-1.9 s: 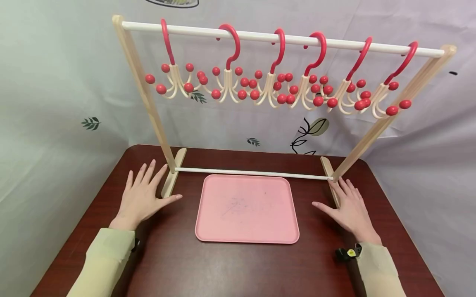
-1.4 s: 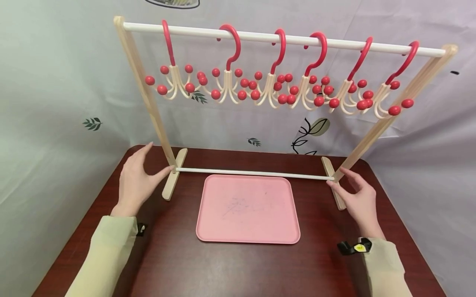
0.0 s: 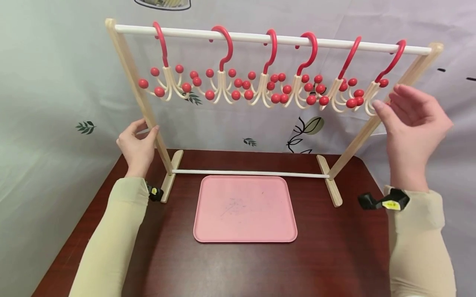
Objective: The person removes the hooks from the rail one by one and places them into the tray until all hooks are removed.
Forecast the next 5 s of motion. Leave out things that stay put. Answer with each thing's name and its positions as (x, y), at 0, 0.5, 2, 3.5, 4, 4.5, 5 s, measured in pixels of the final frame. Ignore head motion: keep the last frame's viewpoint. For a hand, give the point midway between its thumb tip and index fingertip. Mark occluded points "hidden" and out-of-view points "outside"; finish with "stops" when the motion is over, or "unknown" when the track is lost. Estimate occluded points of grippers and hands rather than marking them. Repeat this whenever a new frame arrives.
red and cream multi-prong hook: (374, 87) (377, 84) (382, 79) (370, 116) (352, 134) (323, 153) (287, 165)
right hand: (390, 93) (387, 64) (407, 53) (388, 96) (371, 120) (337, 143) (295, 155)

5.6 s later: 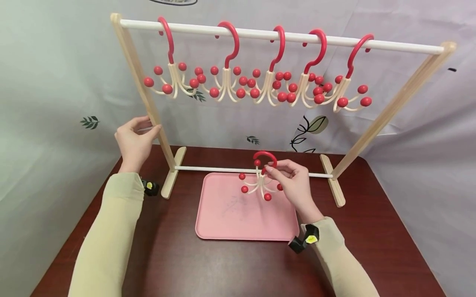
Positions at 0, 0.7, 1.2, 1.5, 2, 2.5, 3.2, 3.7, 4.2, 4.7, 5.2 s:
red and cream multi-prong hook: (261, 177) (231, 190) (222, 187) stops
right hand: (266, 167) (232, 181) (221, 178) (219, 178) (221, 179) (232, 175) (276, 172) (307, 148) (348, 97) (356, 59) (351, 52)

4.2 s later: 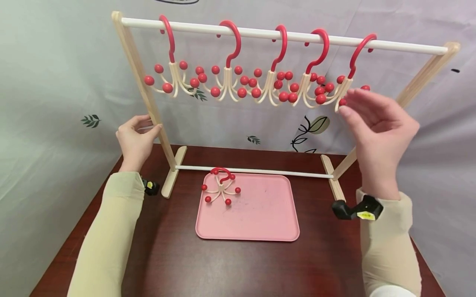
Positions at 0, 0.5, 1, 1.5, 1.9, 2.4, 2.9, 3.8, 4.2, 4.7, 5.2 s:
red and cream multi-prong hook: (347, 83) (347, 83) (347, 83) (357, 85) (366, 84) (376, 78) (376, 84) (335, 128) (313, 145) (286, 164) (268, 180)
right hand: (350, 98) (359, 59) (354, 52) (371, 53) (388, 56) (406, 46) (410, 55) (355, 110) (330, 130) (297, 152) (273, 169)

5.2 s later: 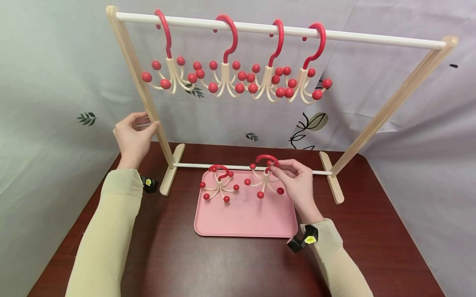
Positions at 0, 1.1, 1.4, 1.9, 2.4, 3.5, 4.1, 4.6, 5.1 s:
red and cream multi-prong hook: (266, 176) (249, 186) stops
right hand: (271, 166) (251, 176) (252, 175) (254, 174) (270, 158) (324, 107) (328, 67) (320, 43) (319, 44)

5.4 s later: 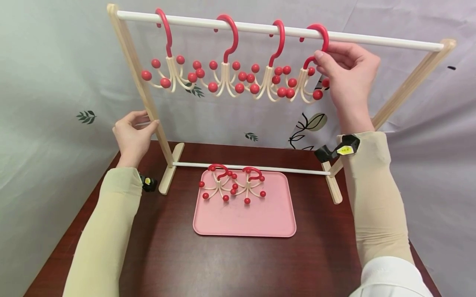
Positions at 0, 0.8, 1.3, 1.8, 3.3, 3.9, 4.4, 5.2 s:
red and cream multi-prong hook: (303, 74) (308, 70) (320, 67) (329, 73) (298, 149) (287, 177) (278, 191) (275, 187)
right hand: (320, 44) (326, 42) (341, 39) (354, 47) (310, 137) (295, 167) (286, 179) (282, 178)

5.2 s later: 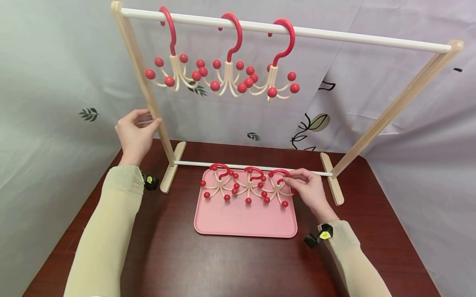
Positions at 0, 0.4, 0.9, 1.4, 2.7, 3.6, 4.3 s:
right hand: (284, 177) (284, 176) (285, 176) (291, 170) (304, 79) (284, 45) (286, 43)

